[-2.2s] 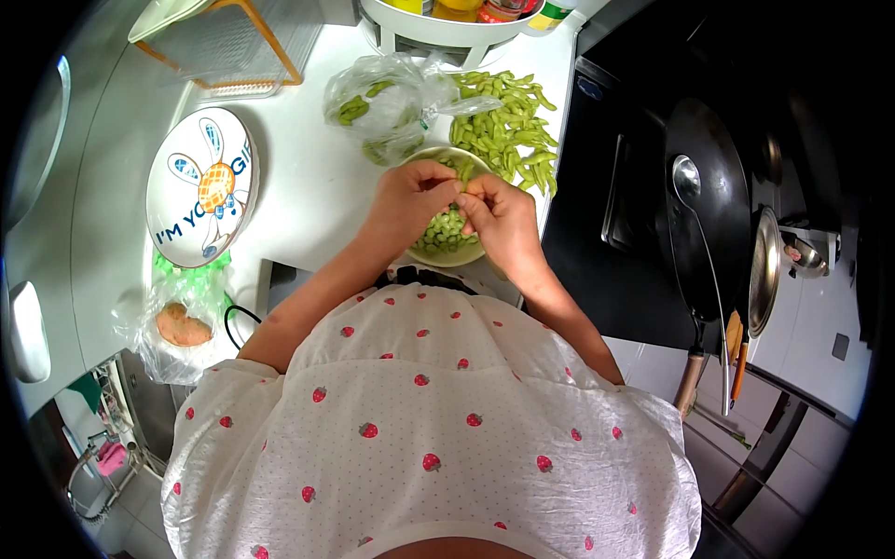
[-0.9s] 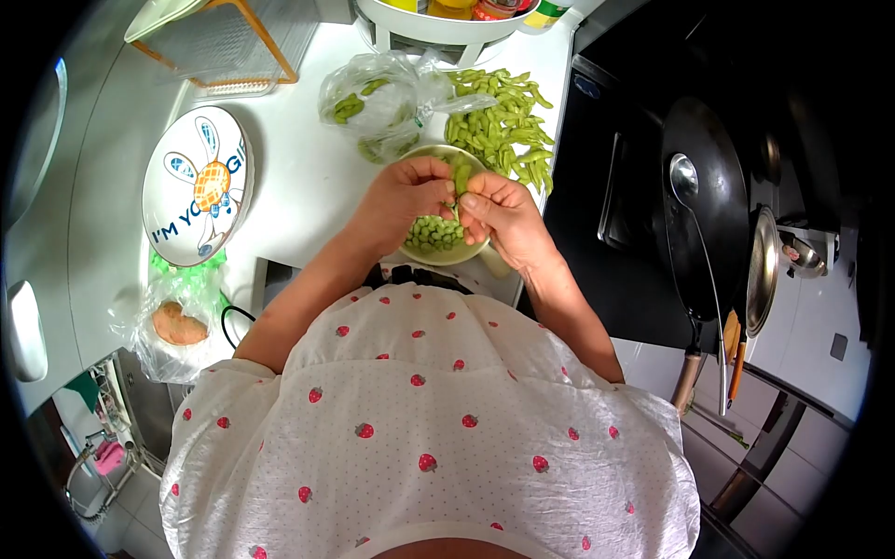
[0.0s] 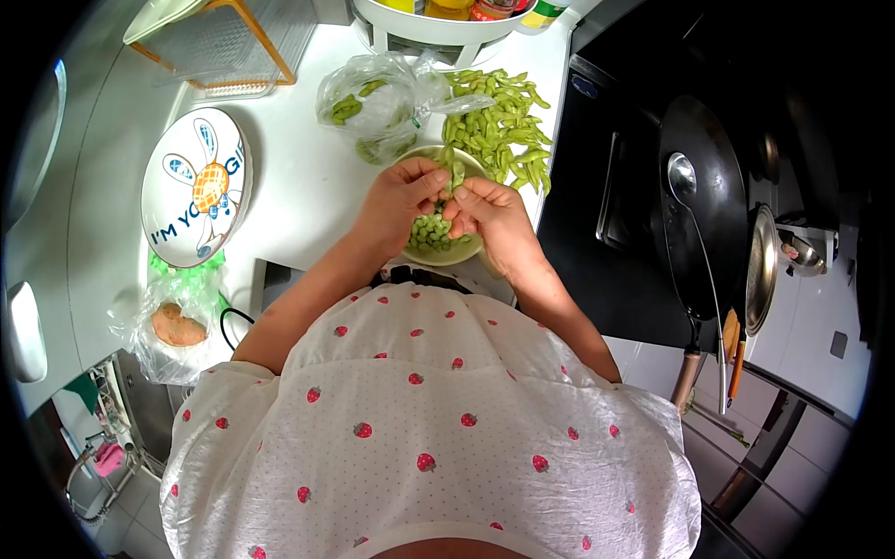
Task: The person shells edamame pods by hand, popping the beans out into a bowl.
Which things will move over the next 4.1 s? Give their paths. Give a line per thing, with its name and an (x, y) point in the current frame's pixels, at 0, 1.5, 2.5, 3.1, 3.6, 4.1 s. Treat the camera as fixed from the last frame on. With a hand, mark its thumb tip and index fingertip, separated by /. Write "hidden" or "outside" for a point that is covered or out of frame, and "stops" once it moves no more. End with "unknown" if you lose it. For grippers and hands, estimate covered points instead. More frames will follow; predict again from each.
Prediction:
green edamame pod: (452, 173) (503, 151) hidden hidden hidden hidden
green edamame pod: hidden hidden hidden (423, 157) (436, 188) (443, 172)
left hand: (441, 172)/(444, 181) (449, 195)/(450, 183) (369, 142)/(389, 159) (403, 149)/(419, 144) (429, 170)/(451, 175) (434, 163)/(449, 175)
right hand: (458, 189)/(446, 200) (497, 155)/(504, 158) (372, 95)/(369, 90) (441, 151)/(425, 159) (447, 189)/(431, 204) (436, 181)/(428, 197)

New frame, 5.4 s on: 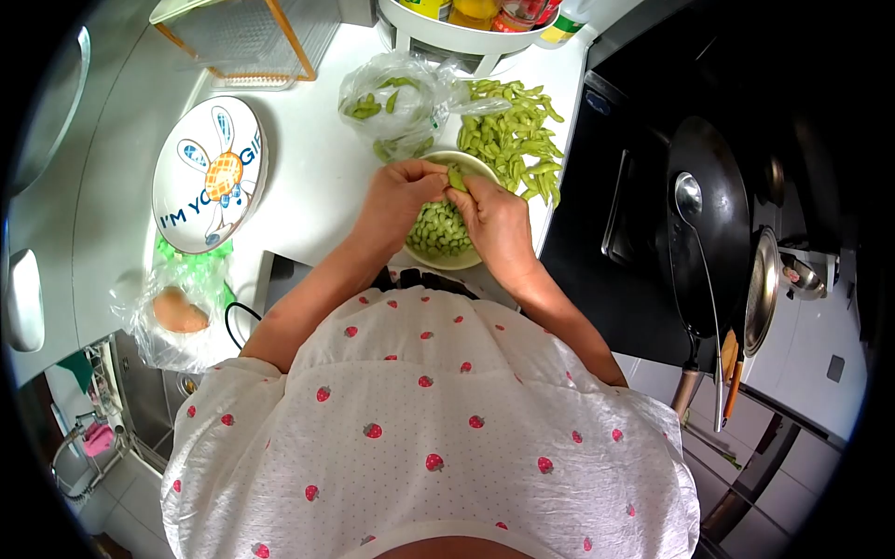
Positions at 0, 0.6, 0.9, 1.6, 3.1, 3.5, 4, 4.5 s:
green edamame pod: (456, 179) (454, 180) (454, 184) (476, 184) (461, 179) (469, 181) (465, 193) (481, 185)
right hand: (454, 193)/(467, 190) (466, 179)/(448, 197) (460, 193)/(456, 206) (483, 187)/(470, 199) (462, 192)/(459, 199) (468, 191)/(467, 199) (463, 202)/(461, 208) (488, 193)/(487, 192)

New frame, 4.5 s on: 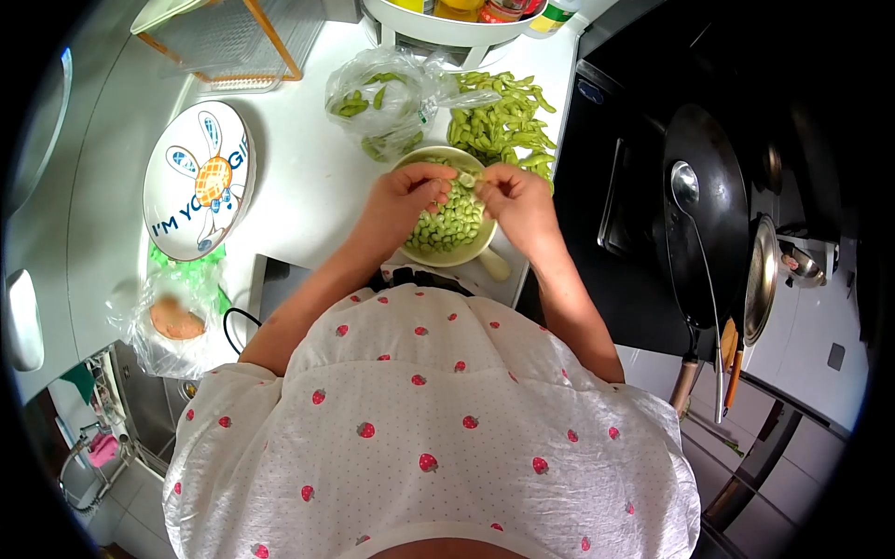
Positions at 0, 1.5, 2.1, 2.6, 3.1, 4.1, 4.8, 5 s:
green edamame pod: hidden (419, 163) (439, 188) (438, 166) (451, 163) (437, 181) (448, 180) (448, 181)
left hand: (436, 187)/(452, 183) (406, 149)/(435, 149) (429, 170)/(455, 190) (427, 149)/(452, 151) (440, 165)/(451, 162) (438, 177)/(448, 179) stops
right hand: (479, 188)/(478, 187) (430, 155)/(409, 151) (446, 193)/(440, 206) (438, 175)/(441, 181) (456, 177)/(449, 184) (441, 193)/(450, 196) (450, 196)/(461, 196) (451, 197)/(462, 197)

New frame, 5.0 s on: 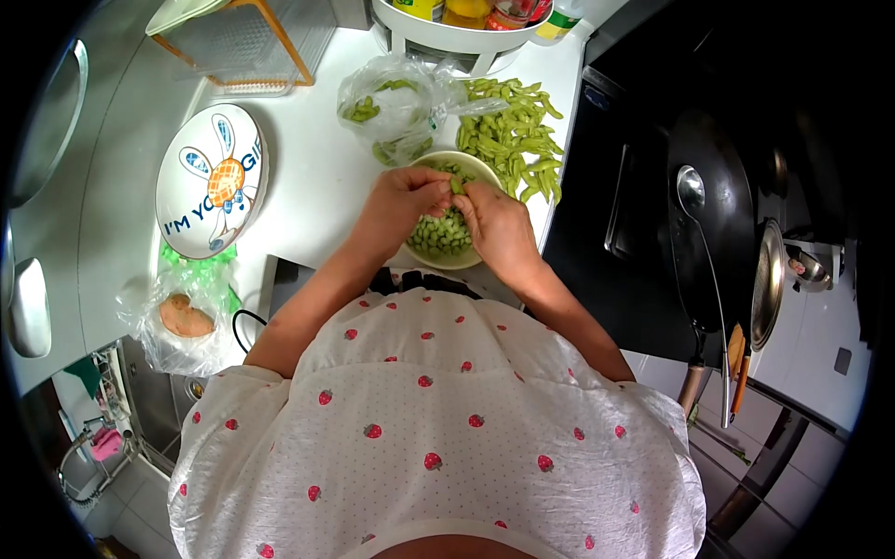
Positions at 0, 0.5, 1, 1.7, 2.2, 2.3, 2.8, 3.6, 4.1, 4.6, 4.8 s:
clear plastic bag of edamame pods: (396, 108) (396, 108) (396, 108) (396, 108) (396, 108) (396, 108) (396, 108) (391, 96) (401, 110) (394, 88) (393, 94)
left hand: (445, 185)/(453, 184) (446, 186)/(453, 192) (447, 185)/(450, 179) (454, 188)/(454, 174) (443, 179)/(449, 170) (453, 187)/(459, 179) (464, 194)/(469, 182) (399, 138)/(403, 136) (389, 152)/(399, 142) (384, 123)/(391, 105) (386, 137)/(393, 137)
right hand: (459, 200)/(471, 200) (457, 202)/(467, 208) (473, 180)/(465, 196) (471, 183)/(470, 195) (481, 185)/(473, 187) (481, 186)/(478, 186) (465, 201)/(468, 198) (434, 107)/(418, 102) (437, 129)/(432, 131) (425, 101)/(425, 92) (428, 101)/(421, 95)

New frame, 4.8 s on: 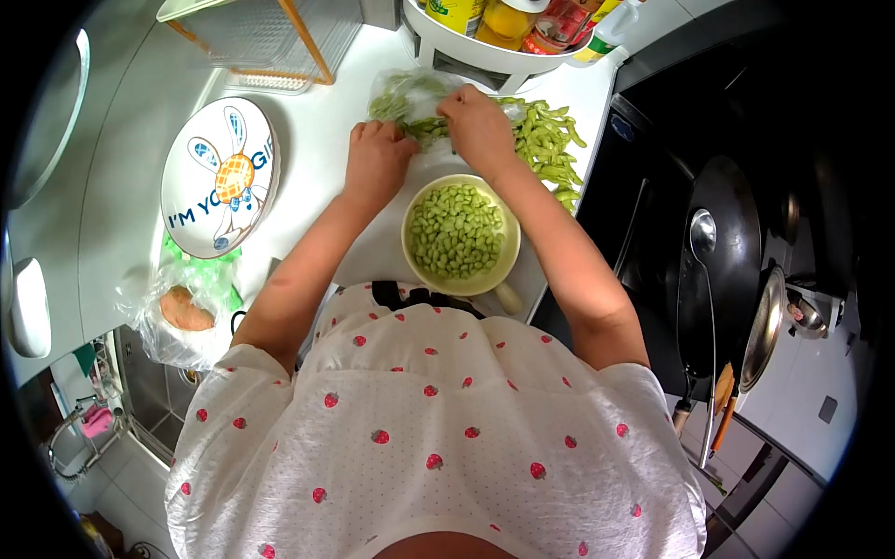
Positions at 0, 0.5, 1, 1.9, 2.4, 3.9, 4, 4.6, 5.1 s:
green edamame pod: hidden hidden (446, 151) (461, 215) (460, 208) (470, 213) (467, 208) (464, 223) (459, 210)
left hand: (404, 152)/(412, 152) (399, 144)/(407, 136) (432, 150)/(446, 148) (457, 197)/(498, 207) (459, 192)/(469, 204) (461, 197)/(480, 197) (466, 201)/(484, 200) (451, 191)/(504, 215) (455, 188)/(474, 203)
right hand: (453, 118)/(446, 111) (441, 112)/(431, 101) (463, 165)/(451, 157) (468, 233)/(456, 251) (451, 217)/(452, 221) (465, 223)/(473, 210) (466, 223)/(471, 213) (477, 214)/(452, 219) (457, 219)/(458, 225)

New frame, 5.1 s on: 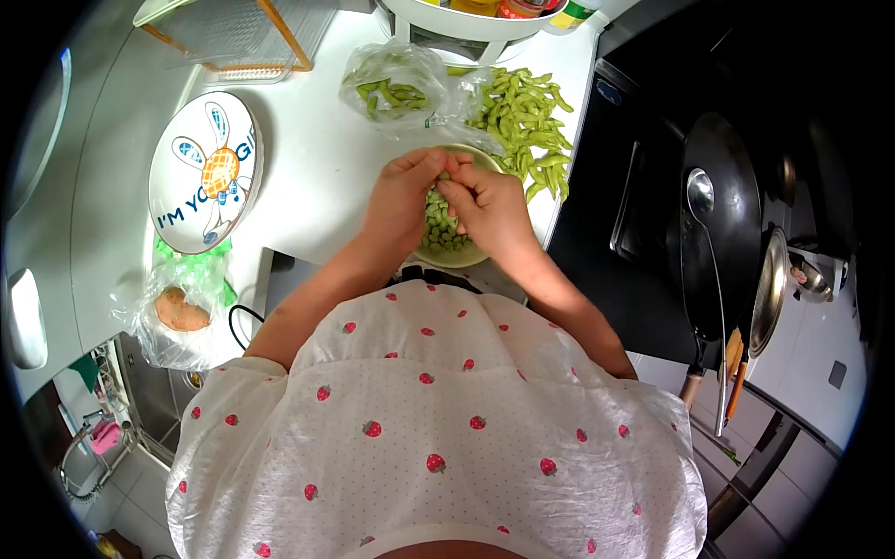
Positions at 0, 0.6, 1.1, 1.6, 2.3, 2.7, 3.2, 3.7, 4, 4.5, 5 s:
green edamame pod: (445, 175) (460, 162) (455, 186) (436, 189) (450, 173) (454, 180) (445, 169) (446, 169) (449, 169) (449, 183) (448, 181)
left hand: (438, 152)/(459, 166) (429, 145)/(467, 149) (440, 170)/(456, 187) (414, 163)/(437, 170) (429, 148)/(463, 159) (457, 171)/(453, 186) (453, 163)/(452, 179) (452, 164)/(454, 180) (453, 167)/(455, 183) (452, 180)/(451, 191) (451, 175)/(452, 187)
right hand: (444, 185)/(445, 191) (461, 171)/(446, 169) (465, 186)/(451, 185) (491, 181)/(482, 174) (452, 197)/(451, 185) (462, 193)/(469, 177) (461, 190)/(463, 183) (475, 175)/(465, 181) (468, 182)/(460, 187) (469, 193)/(462, 191) (465, 200)/(461, 183)

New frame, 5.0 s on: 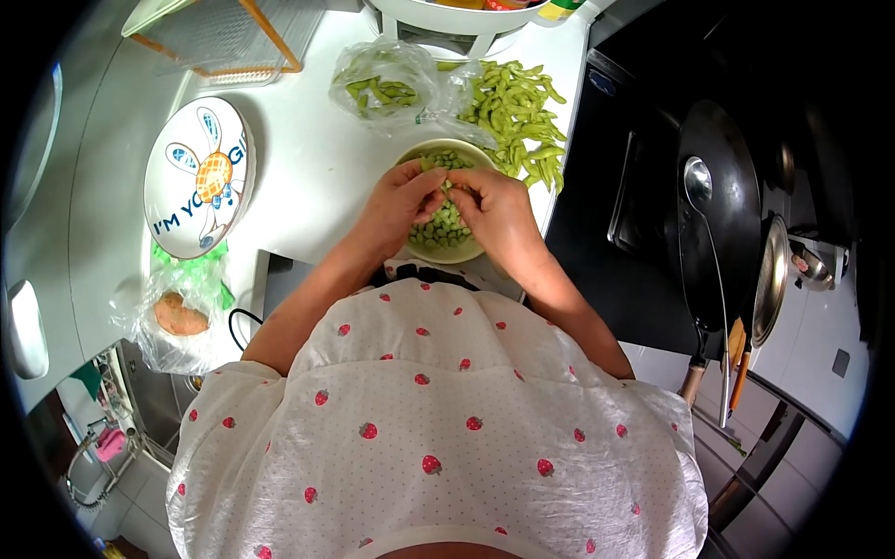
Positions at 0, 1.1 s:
right hand: (456, 194)/(452, 178) (453, 173)/(452, 174)

